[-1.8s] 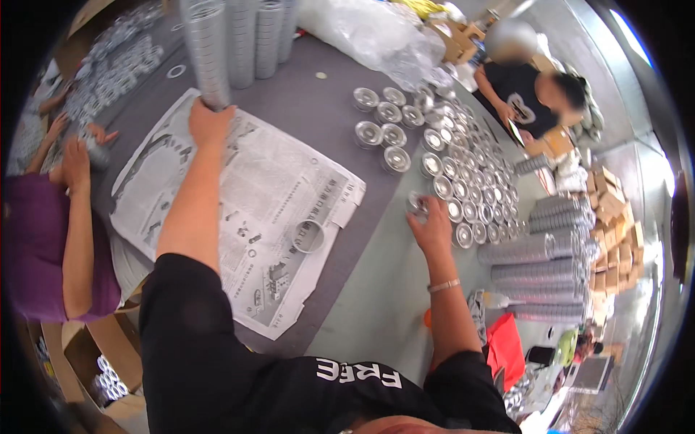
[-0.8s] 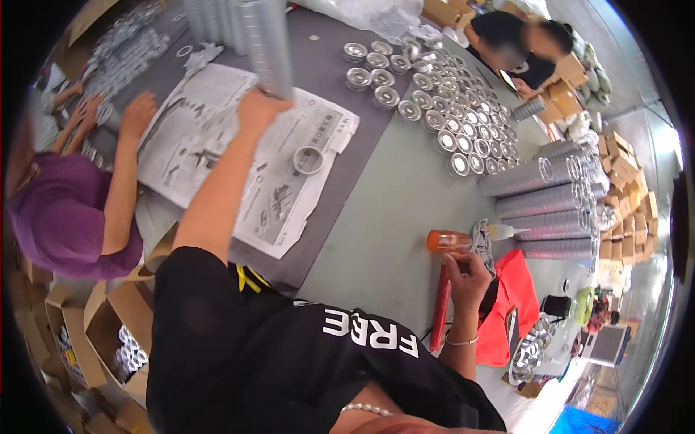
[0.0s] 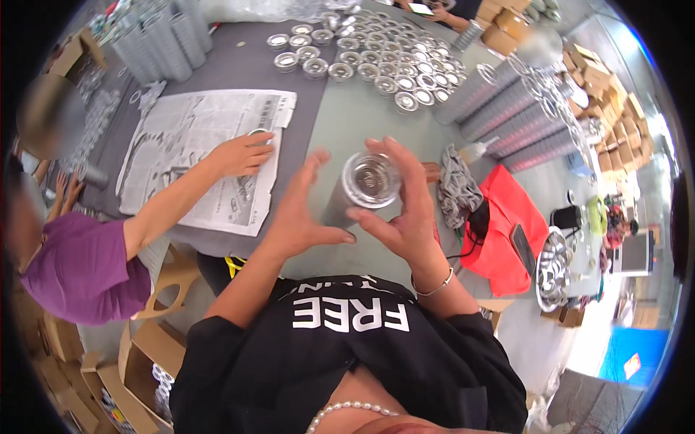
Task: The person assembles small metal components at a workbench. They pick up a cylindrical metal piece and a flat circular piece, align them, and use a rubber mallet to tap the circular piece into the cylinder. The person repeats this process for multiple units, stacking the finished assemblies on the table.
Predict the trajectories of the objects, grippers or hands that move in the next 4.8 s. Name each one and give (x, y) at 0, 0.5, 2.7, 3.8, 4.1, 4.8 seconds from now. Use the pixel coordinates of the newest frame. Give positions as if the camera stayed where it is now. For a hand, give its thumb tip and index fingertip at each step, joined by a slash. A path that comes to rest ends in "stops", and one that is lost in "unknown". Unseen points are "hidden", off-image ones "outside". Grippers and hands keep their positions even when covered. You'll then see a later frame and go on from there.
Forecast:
tall stack of metal cups: (358, 193) (362, 183) (363, 184) (376, 215) (372, 208) (364, 204)
orange mallet with red handle: (431, 179) (417, 188) (430, 192) (430, 192) (428, 194) (411, 207)
round cup with clear rim: (371, 178) (365, 180) (363, 170) (357, 215) (364, 209) (363, 199)
left hand: (353, 241)/(323, 155) (392, 213)/(383, 140) (378, 211)/(353, 139) (390, 246)/(373, 167) (398, 238)/(381, 167) (387, 241)/(369, 174)
right hand: (357, 213)/(385, 145) (414, 209)/(427, 200) (355, 241)/(359, 200) (365, 234)/(368, 194) (431, 206)/(446, 184) (476, 250)/(482, 184)

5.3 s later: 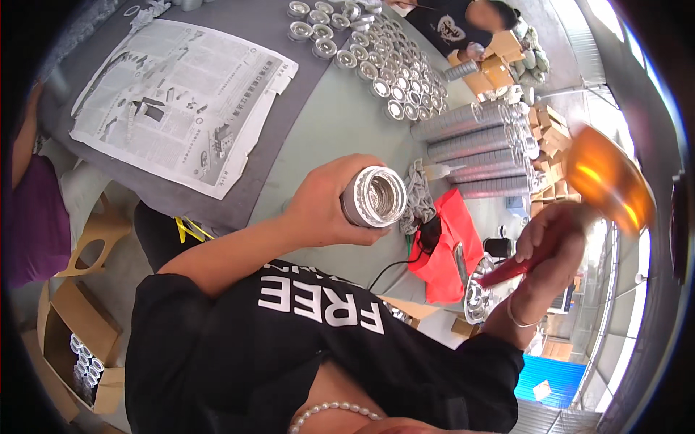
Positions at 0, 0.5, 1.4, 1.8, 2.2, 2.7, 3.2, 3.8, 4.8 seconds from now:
tall stack of metal cups: (369, 199) (347, 205) (339, 169) (324, 174) (326, 184) (326, 184) (327, 181) (330, 172) (346, 166)
orange mallet with red handle: (581, 212) (388, 240) (397, 231) stops
round cup with clear rim: (380, 196) (376, 200) (398, 183) (397, 195) (389, 179) (391, 182) (401, 155) stops
small round metal cup: hidden hidden hidden (388, 186) (418, 149) (404, 145) stops
small round metal cup: hidden hidden hidden (298, 134) (317, 121) (359, 94) stops
small round metal cup: hidden hidden hidden hidden hidden (286, 136) (312, 113) (355, 110) (355, 110)
small round metal cup: hidden hidden hidden hidden hidden hidden hidden (396, 182) (378, 131)
small round metal cup: hidden hidden hidden hidden hidden hidden hidden (293, 124) (371, 115)
left hand: (378, 234)/(383, 172) (326, 235)/(328, 183) (286, 168)/(305, 132) (264, 155)/(286, 133) (276, 140)/(298, 119) (314, 119)/(307, 91) (287, 131)/(287, 107) (273, 144)/(274, 111) (313, 152)/(342, 136)
right hand: (535, 221)/(522, 207) (379, 241)/(394, 231) (379, 197)/(386, 169) (392, 210)/(396, 183) (407, 156)/(423, 147) (385, 178)/(393, 176) (363, 203)/(373, 180) (384, 204)/(396, 182) (362, 183)/(374, 163)

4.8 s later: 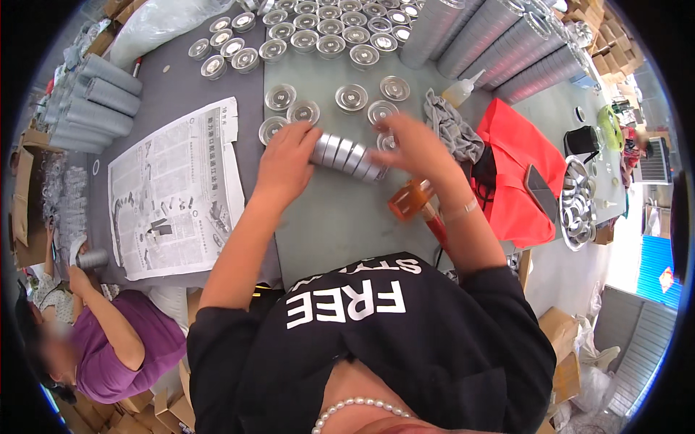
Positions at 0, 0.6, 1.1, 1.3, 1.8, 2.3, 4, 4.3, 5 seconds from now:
tall stack of metal cups: (345, 156) (353, 206) (355, 234) (353, 241) (352, 239) hidden hidden hidden hidden
orange mallet with red handle: (426, 214) (426, 214) (426, 214) (426, 214) (426, 214) (426, 214) (434, 221) (317, 247) (82, 307)
small round metal cup: hidden (367, 142) (334, 145) stops
small round metal cup: hidden (275, 176) (302, 161) stops
small round metal cup: hidden (313, 209) (317, 239) (298, 229) (279, 196) stops
small round metal cup: hidden hidden hidden (385, 229) (332, 188) stops
small round metal cup: hidden hidden hidden hidden hidden (364, 230) (398, 171) stops
left hand: (306, 163)/(318, 130) (293, 191)/(273, 150) (331, 261)/(329, 211) (316, 250)/(300, 198) (333, 256)/(309, 211) (321, 261)/(296, 217) (322, 249)/(290, 210) (320, 250)/(296, 215) (313, 243)/(292, 215)
right hand: (376, 160)/(379, 128) (374, 166)/(373, 131) (380, 251)/(368, 216) (394, 246)/(383, 205) (380, 233)/(369, 200) (369, 251)/(359, 211) (437, 237)/(450, 226) (364, 247)/(368, 223) (303, 238)/(295, 221)

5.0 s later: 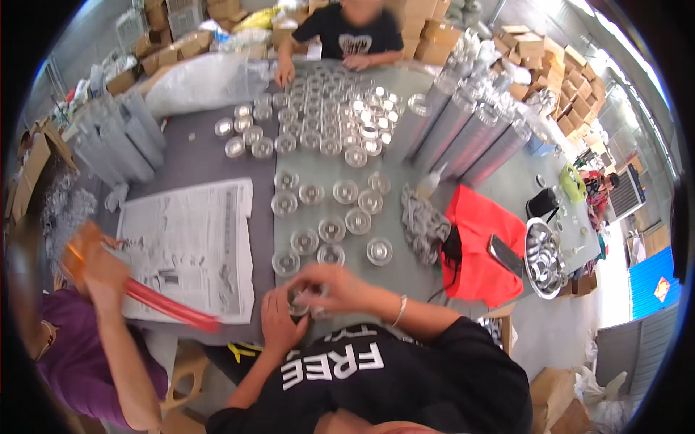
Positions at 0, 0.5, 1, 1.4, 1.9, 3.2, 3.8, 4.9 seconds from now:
round cup with clear rim: (370, 202) (370, 202) (370, 202) (370, 202) (370, 202) (370, 202) (381, 166) hidden
small round metal cup: (379, 182) (379, 182) (379, 182) (379, 182) (379, 182) (379, 182) (379, 182) (401, 172)
small round metal cup: (283, 203) (283, 203) (283, 203) (283, 203) (283, 203) (283, 203) (283, 146) hidden
small round metal cup: (358, 221) (358, 221) (358, 221) (358, 221) (358, 221) (358, 221) (354, 154) hidden
small round metal cup: (304, 242) (304, 242) (304, 242) (304, 242) (304, 242) (304, 242) (321, 165) hidden
small round metal cup: (286, 264) (286, 264) (286, 264) (286, 264) (286, 264) (294, 195) (294, 159) hidden
small round metal cup: (330, 256) (330, 256) (330, 256) (328, 256) (340, 269) (358, 232) (354, 200) hidden
small round metal cup: (298, 303) (298, 303) (298, 303) (298, 303) (298, 303) (300, 222) (304, 182) hidden
small round metal cup: (379, 251) (379, 251) (379, 251) (379, 251) (379, 251) (373, 211) (368, 180) hidden
small round metal cup: (333, 305) (333, 305) (329, 298) (327, 296) (327, 296) (327, 296) (328, 192) hidden
left hand: (306, 314)/(290, 287) (307, 312)/(286, 283) (307, 312)/(287, 285) (307, 312)/(288, 285) (307, 317)/(288, 288) (319, 257)/(276, 207) (317, 204)/(285, 153) (277, 123)/(268, 119)
right hand: (303, 299)/(297, 285) (348, 288)/(351, 273) (327, 316)/(324, 281) (325, 271)/(336, 241) (346, 285)/(355, 261) (355, 259)/(391, 209) (337, 213)/(375, 174) (393, 196)/(409, 177)

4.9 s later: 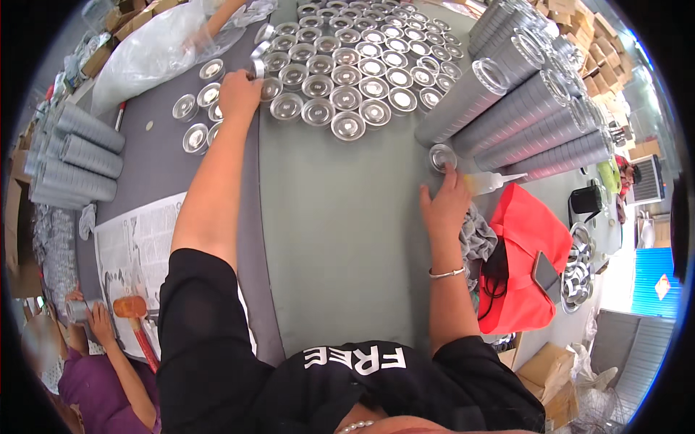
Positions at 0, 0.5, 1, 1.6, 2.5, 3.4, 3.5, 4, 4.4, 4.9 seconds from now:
small round metal cup: (442, 158) (393, 139) stops
small round metal cup: (256, 69) (249, 56) (263, 44) (254, 47) hidden hidden hidden hidden hidden hidden
left hand: (260, 81)/(247, 77) (256, 61)/(243, 50) (256, 56)/(246, 43) (255, 47)/(247, 38) (195, 72)/(193, 75) (226, 129)/(205, 93) (229, 136)/(209, 95) (222, 178)/(207, 116) (360, 308)/(372, 279) (465, 395)/(458, 382)
right hand: (425, 186)/(450, 162) (393, 180)/(412, 149) (394, 183)/(413, 151) (395, 185)/(412, 152) (397, 184)/(414, 153) (395, 184)/(410, 156) (394, 185)/(408, 156) (381, 178)/(400, 148) (380, 168)/(388, 165) (340, 208)/(340, 200)

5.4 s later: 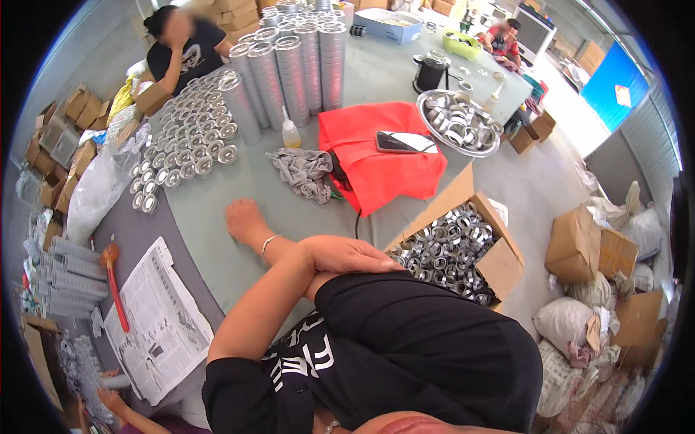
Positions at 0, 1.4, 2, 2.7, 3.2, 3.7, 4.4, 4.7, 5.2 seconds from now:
left hand: (392, 266)/(399, 277) (386, 273)/(381, 284) (390, 274)/(388, 280) (400, 273)/(394, 276) (410, 267)/(397, 274) (394, 271)/(385, 279) stops

